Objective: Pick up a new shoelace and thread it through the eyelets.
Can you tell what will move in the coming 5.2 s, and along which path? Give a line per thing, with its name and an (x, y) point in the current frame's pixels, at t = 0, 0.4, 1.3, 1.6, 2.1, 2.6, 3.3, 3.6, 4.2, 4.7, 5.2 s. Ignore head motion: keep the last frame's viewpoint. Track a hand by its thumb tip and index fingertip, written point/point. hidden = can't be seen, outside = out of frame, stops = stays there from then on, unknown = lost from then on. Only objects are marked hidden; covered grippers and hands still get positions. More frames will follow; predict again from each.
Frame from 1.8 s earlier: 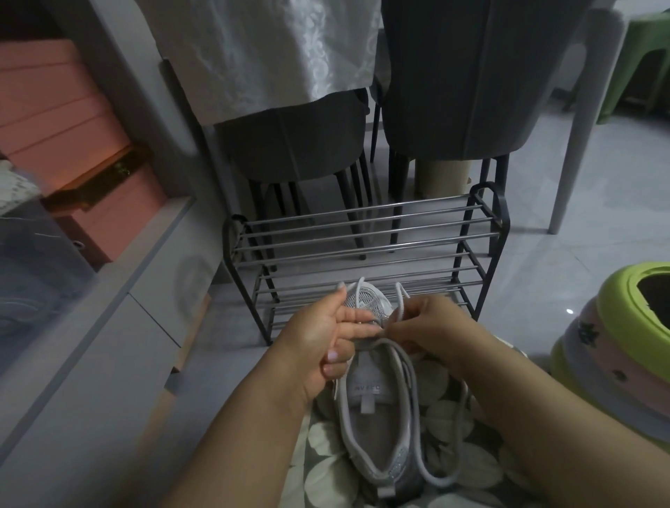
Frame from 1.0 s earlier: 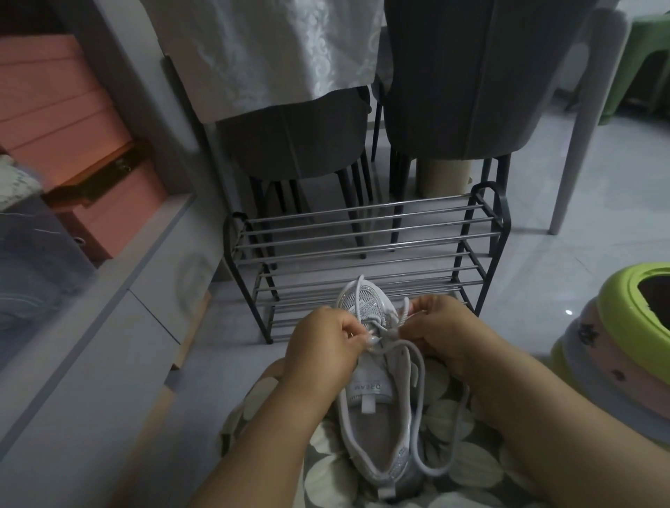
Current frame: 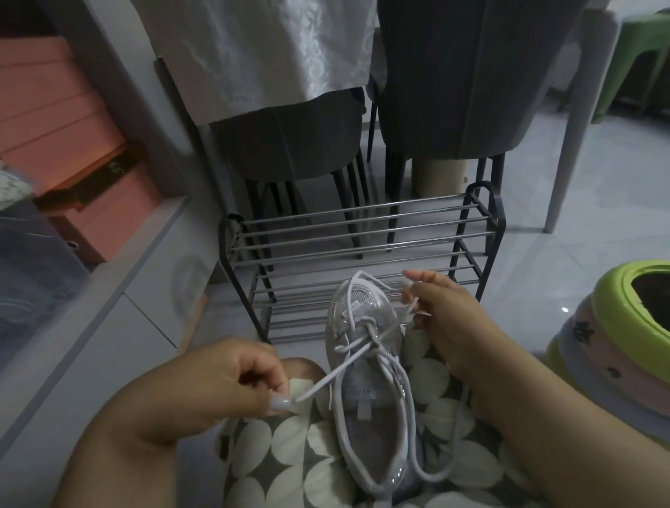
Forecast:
white shoelace: (373, 340) (374, 339) (368, 341) (370, 341) (365, 342) (368, 342) (368, 344) (361, 345) (357, 339) (304, 288) (316, 276)
left hand: (298, 405)/(287, 409) (374, 352)/(366, 351) (329, 347)/(316, 353) (349, 343)/(334, 362) (298, 362)/(277, 378) (341, 355)/(320, 371) (354, 348)/(335, 368) (302, 353)/(283, 379) (267, 311)/(279, 296) (252, 247)/(254, 231) (261, 268)/(270, 264)
right hand: (402, 287)/(397, 277) (397, 291)/(377, 276) (401, 288)/(387, 282) (395, 290)/(383, 289) (403, 287)/(403, 276) (389, 304)/(385, 286) (375, 318)/(381, 316) (374, 331)/(377, 325) (367, 305)/(366, 310) (307, 336)/(305, 328) (304, 306)/(302, 318)

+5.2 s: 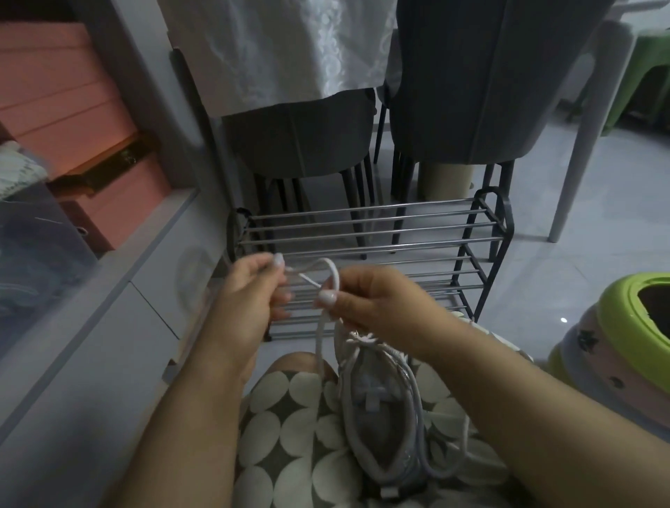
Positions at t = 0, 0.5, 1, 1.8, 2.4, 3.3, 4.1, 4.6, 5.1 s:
white shoelace: (331, 270) (352, 334) (353, 336) (347, 333) (347, 332) (342, 328) (341, 328) (374, 335) (369, 334)
left hand: (277, 260)/(285, 257) (325, 333)/(333, 331) (342, 351)/(340, 344) (335, 354)/(334, 356) (335, 352)/(334, 354) (341, 341)/(340, 348) (342, 367)/(347, 347) (337, 361)/(327, 331) (343, 358)/(318, 293)
right hand: (319, 299)/(318, 310) (329, 279)/(331, 298) (376, 348)/(360, 355) (367, 359)/(346, 350) (358, 361)/(347, 351) (344, 358)/(346, 344) (349, 348)/(350, 348) (433, 249)/(441, 259) (383, 293)/(399, 315)

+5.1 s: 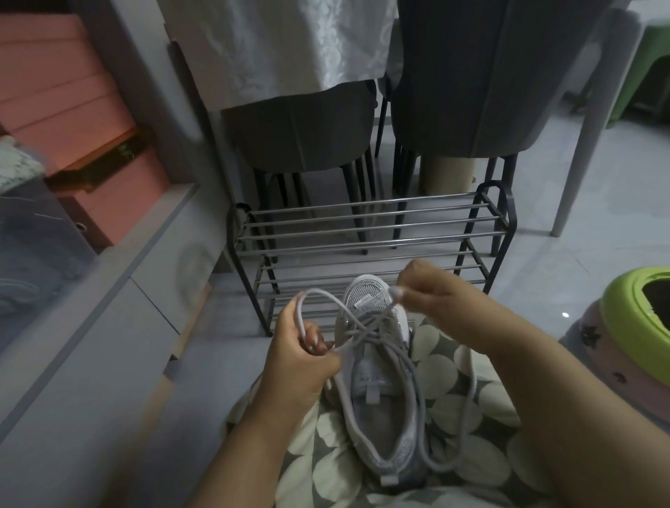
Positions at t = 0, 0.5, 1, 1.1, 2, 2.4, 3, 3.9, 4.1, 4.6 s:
white shoelace: (370, 330) (372, 335) (378, 333) (371, 337) (376, 322) (396, 317) (382, 328) (380, 318) stops
light grey sneaker: (376, 378) (376, 377) (376, 378) (376, 378) (381, 378) (381, 378) (381, 378) (397, 378) stops
left hand: (343, 354)/(318, 289) (342, 355)/(328, 297) (339, 353)/(332, 309) (338, 355)/(334, 310) (351, 332)/(359, 311) (385, 282)/(399, 294) (354, 210)/(376, 222) (395, 349)/(410, 356) (396, 358)/(426, 347) (389, 351)/(401, 336)
right hand: (384, 289)/(400, 311) (381, 331)/(402, 332) (392, 277)/(387, 302) (386, 292)/(390, 317) (411, 275)/(403, 288) (399, 288)/(390, 293) (376, 322)/(365, 319) (400, 330)/(400, 312) (404, 333)/(401, 314) (396, 338)/(393, 320)

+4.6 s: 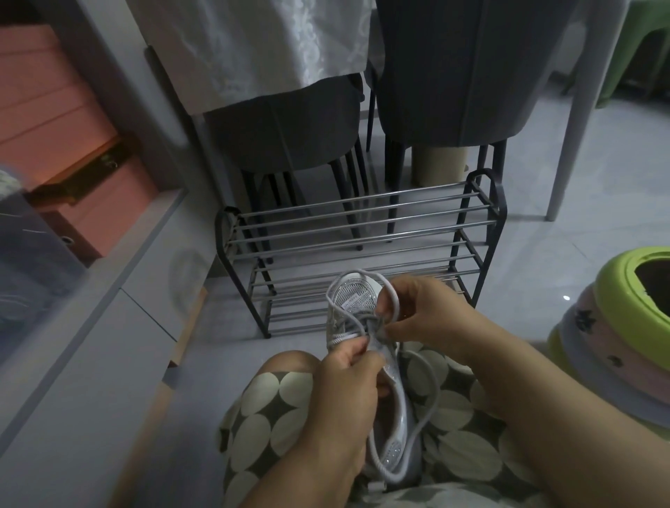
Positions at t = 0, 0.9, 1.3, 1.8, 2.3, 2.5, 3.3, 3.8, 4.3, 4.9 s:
white shoelace: (364, 319) (359, 321) (367, 331) (374, 337) (364, 331) (366, 342) (362, 334) (357, 336) (353, 336) (299, 310)
light grey sneaker: (386, 377) (390, 378) (373, 379) (378, 380) (372, 378) stops
left hand: (376, 351)/(388, 335) (373, 338)/(387, 349) (294, 308)/(299, 316) (380, 336)/(374, 333) (296, 295)/(305, 324) (355, 337)/(336, 358) (264, 287)/(284, 309) (170, 297)/(175, 322) (147, 269)/(158, 288) (225, 263)/(257, 266)
right hand: (383, 337)/(379, 319) (403, 367)/(373, 328) (405, 364)/(387, 331) (406, 365)/(389, 328) (400, 365)/(383, 335) (401, 366)/(384, 336) (380, 304)/(387, 319) (386, 335)/(384, 331) (376, 303)/(386, 309) (305, 326)/(316, 339)

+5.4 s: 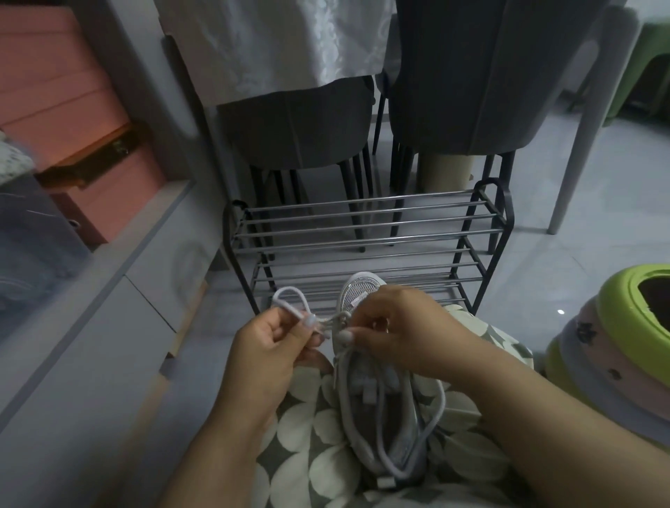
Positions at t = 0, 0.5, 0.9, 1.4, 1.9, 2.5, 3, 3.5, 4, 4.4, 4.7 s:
white shoelace: (330, 319) (326, 332) (324, 338) (331, 341) (333, 345) (365, 333) (369, 334) (346, 348) (368, 336) (370, 334) (346, 377)
left hand: (316, 317)/(319, 318) (333, 341)/(327, 334) (340, 344)/(339, 346) (356, 369)/(349, 349) (340, 364)/(331, 342) (342, 366)/(329, 327) (347, 364)/(346, 325) (350, 360)/(322, 308) (347, 358)/(333, 322) (346, 361)/(342, 342) (342, 369)/(354, 367)
right hand: (341, 333)/(353, 338) (348, 373)/(349, 358) (345, 367)/(344, 351) (356, 356)/(363, 356) (352, 368)/(354, 351) (392, 286)/(397, 301) (454, 225)/(466, 246) (352, 355)/(359, 348) (402, 295)/(420, 312) (404, 272)/(411, 296) (351, 278)/(347, 329)

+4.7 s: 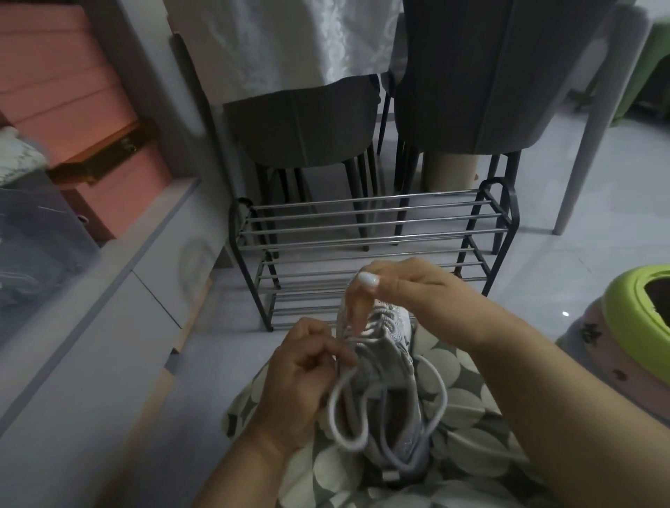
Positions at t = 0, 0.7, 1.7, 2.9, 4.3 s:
white shoelace: (351, 372) (356, 360) (392, 322) (379, 308) (372, 306)
light grey sneaker: (380, 375) (380, 375) (380, 375) (400, 375) (402, 380)
left hand: (347, 364)/(359, 362) (353, 344)/(350, 342) (388, 301)/(397, 309) (389, 348)/(404, 348) (392, 333)/(403, 345)
right hand: (358, 273)/(353, 324) (363, 346)/(368, 335) (397, 278)/(385, 300) (397, 339)/(399, 321) (386, 370)/(383, 328)

